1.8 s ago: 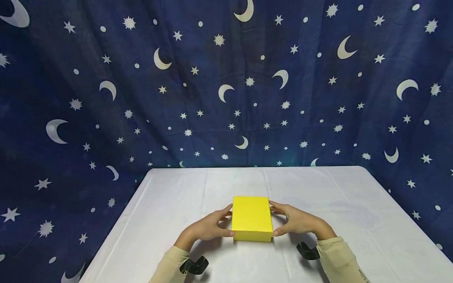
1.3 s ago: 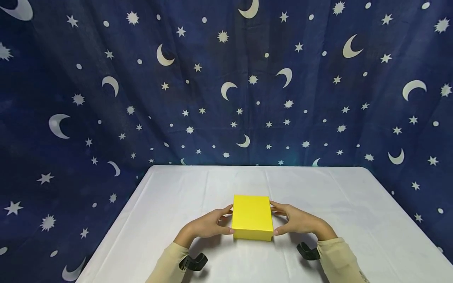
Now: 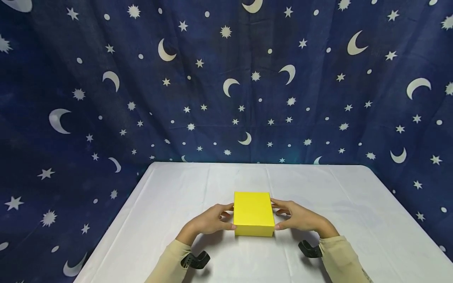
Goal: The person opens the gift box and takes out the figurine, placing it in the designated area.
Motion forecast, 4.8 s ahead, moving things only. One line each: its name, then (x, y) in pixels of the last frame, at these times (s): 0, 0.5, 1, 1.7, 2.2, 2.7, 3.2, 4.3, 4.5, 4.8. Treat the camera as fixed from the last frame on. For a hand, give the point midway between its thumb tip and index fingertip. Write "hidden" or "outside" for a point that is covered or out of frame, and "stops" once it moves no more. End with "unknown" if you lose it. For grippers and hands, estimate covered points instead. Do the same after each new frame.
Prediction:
yellow square box lid: (254, 210) (252, 208) (252, 207) (252, 205) (252, 204) (250, 200) (251, 197) (251, 189) stops
left hand: (238, 216) (237, 215) (235, 213) (236, 213) (235, 210) (234, 205) (233, 199) (232, 193) stops
right hand: (273, 213) (272, 211) (273, 211) (273, 206) (273, 204) (272, 198) (273, 196) (272, 190) stops

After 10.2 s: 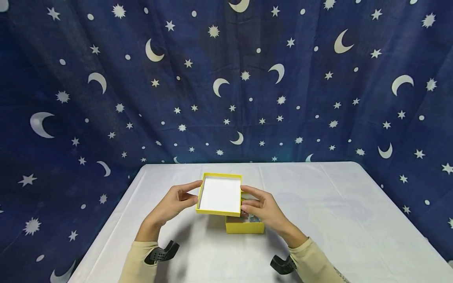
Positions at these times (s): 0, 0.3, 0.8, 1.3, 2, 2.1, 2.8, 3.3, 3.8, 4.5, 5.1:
yellow square box lid: (220, 195) (212, 196) (200, 195) (193, 194) (188, 199) (188, 200) (189, 206) (189, 210) stops
left hand: (202, 192) (195, 192) (183, 191) (175, 191) (172, 194) (172, 196) (175, 203) (175, 208) (174, 202) (174, 187) (180, 181)
right hand: (242, 197) (233, 198) (219, 197) (209, 194) (203, 198) (203, 199) (203, 206) (204, 218) (201, 209) (199, 204) (210, 197)

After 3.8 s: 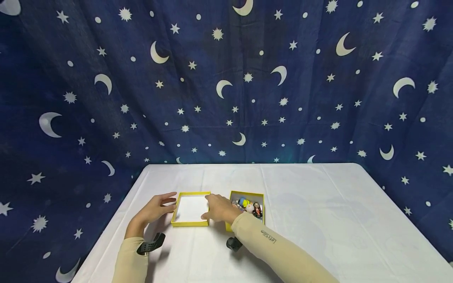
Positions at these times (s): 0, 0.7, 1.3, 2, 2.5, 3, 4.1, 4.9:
left hand: (177, 202) (177, 187) (184, 181) (202, 186) (221, 195) (229, 202) (234, 212) (234, 212)
right hand: (204, 209) (202, 203) (213, 197) (233, 196) (248, 192) (254, 192) (253, 205) (250, 207)

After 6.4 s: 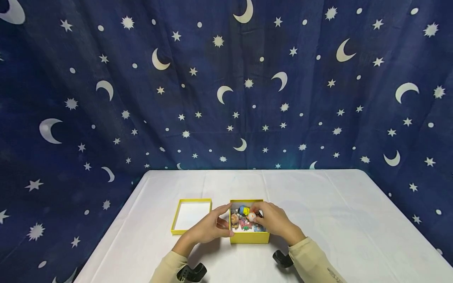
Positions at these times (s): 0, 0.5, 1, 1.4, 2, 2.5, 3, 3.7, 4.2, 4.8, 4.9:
small white figurine: (253, 217) (252, 217) (253, 213) (255, 205) (260, 193) (263, 190) (268, 189) (277, 190) (282, 196) (283, 202) (283, 203)
right hand: (253, 219) (253, 219) (252, 212) (255, 204) (260, 194) (263, 191) (270, 191) (279, 192) (283, 198) (284, 205) (284, 206)

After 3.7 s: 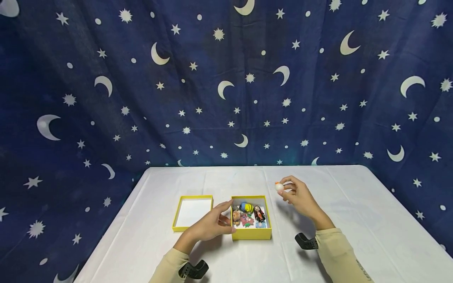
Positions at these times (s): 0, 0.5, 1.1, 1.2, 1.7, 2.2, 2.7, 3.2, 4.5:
small white figurine: (279, 186) (283, 193) (284, 199) stops
right hand: (281, 188) (285, 195) (286, 202) (286, 202) (285, 203) (285, 204) (287, 204) (287, 200) (261, 204)

